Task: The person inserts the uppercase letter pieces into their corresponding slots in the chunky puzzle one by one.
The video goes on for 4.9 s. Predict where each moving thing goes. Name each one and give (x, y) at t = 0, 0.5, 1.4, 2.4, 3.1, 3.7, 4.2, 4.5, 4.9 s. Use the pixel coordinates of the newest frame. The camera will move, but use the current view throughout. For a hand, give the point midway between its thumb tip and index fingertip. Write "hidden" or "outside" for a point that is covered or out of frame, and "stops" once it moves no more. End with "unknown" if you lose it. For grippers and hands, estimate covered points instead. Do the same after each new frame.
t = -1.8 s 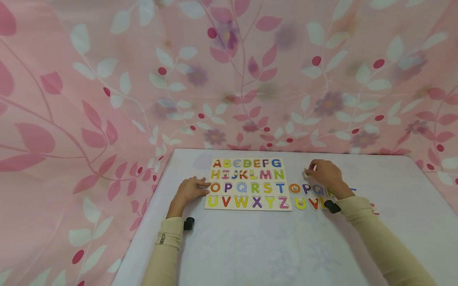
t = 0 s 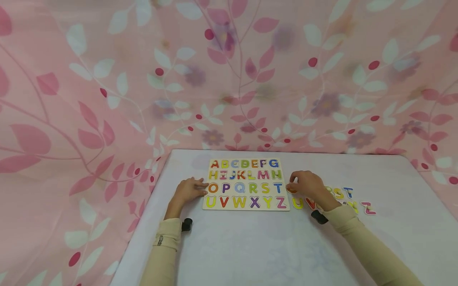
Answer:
orange letter O piece: (292, 188) (291, 187) (260, 182) (213, 188) stops
right hand: (288, 186) (291, 188) (258, 183) (211, 188) (217, 186) (258, 187) (287, 185) (298, 188) (302, 191)

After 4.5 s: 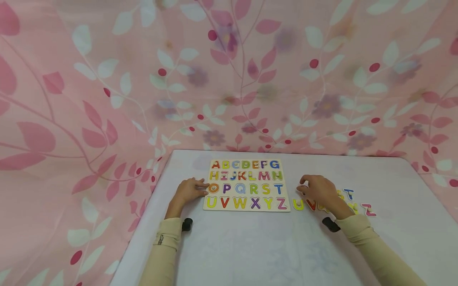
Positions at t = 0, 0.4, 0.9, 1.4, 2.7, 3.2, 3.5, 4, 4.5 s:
purple letter P piece: (303, 191) (304, 189) (291, 186) (259, 185) (226, 188) stops
right hand: (298, 189) (303, 192) (291, 187) (257, 186) (224, 189) (229, 186) (246, 185) (279, 184) (300, 187)

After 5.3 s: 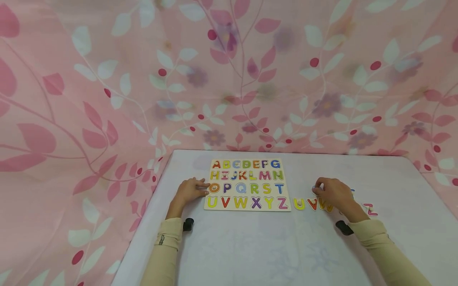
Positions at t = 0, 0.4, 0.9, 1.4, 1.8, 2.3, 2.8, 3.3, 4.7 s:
light blue letter Q piece: (316, 190) (313, 189) (289, 186) (258, 185) (242, 188) stops
right hand: (314, 192) (313, 191) (289, 187) (256, 186) (241, 187) (237, 189) (241, 187) (270, 184) (329, 194)

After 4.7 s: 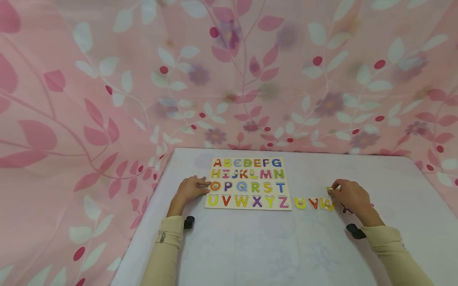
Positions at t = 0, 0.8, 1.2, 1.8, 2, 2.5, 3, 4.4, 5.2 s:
green letter R piece: (331, 191) (291, 183) (267, 184) (255, 186) stops
yellow letter S piece: (341, 193) (341, 193) (341, 193) (341, 193) (341, 193) (341, 193) hidden (334, 190) (270, 184)
right hand: (331, 194) (291, 184) (267, 185) (254, 188) (254, 188) (275, 184) (307, 185) (335, 193) (271, 185)

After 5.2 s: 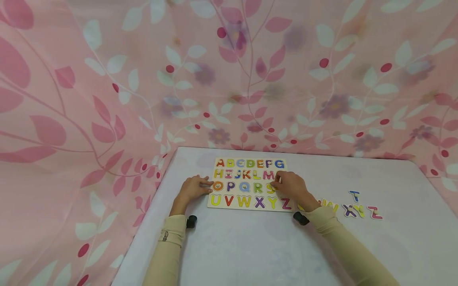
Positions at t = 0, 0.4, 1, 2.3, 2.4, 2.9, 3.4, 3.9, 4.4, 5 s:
blue letter T piece: (354, 195) (354, 195) (354, 195) (352, 193) (349, 192) (310, 183) (283, 187) stops
yellow letter U piece: (303, 205) (303, 205) (303, 205) (303, 205) (303, 205) (303, 205) (303, 205) (303, 205) (301, 203) (287, 199)
right hand: (274, 186) (267, 189) (292, 183) (353, 198) (350, 196) (308, 185) (282, 188) (288, 191) (300, 207) (286, 201)

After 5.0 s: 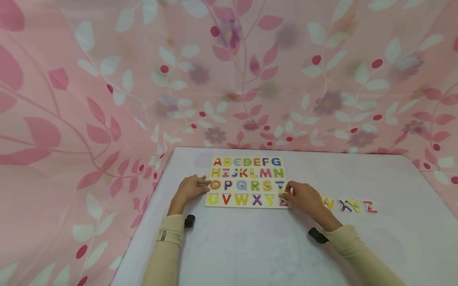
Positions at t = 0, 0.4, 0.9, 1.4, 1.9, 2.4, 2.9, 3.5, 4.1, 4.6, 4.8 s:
yellow letter U piece: (284, 196) (242, 198) (213, 198) stops
red letter V piece: (313, 201) (313, 201) (313, 201) (313, 201) (313, 201) (313, 201) (313, 201) (313, 200) (269, 197) (232, 198) (226, 198)
right hand: (283, 197) (240, 198) (211, 200) (209, 200) (231, 200) (272, 203) (304, 201) (313, 203) (269, 198) (232, 199) (225, 200)

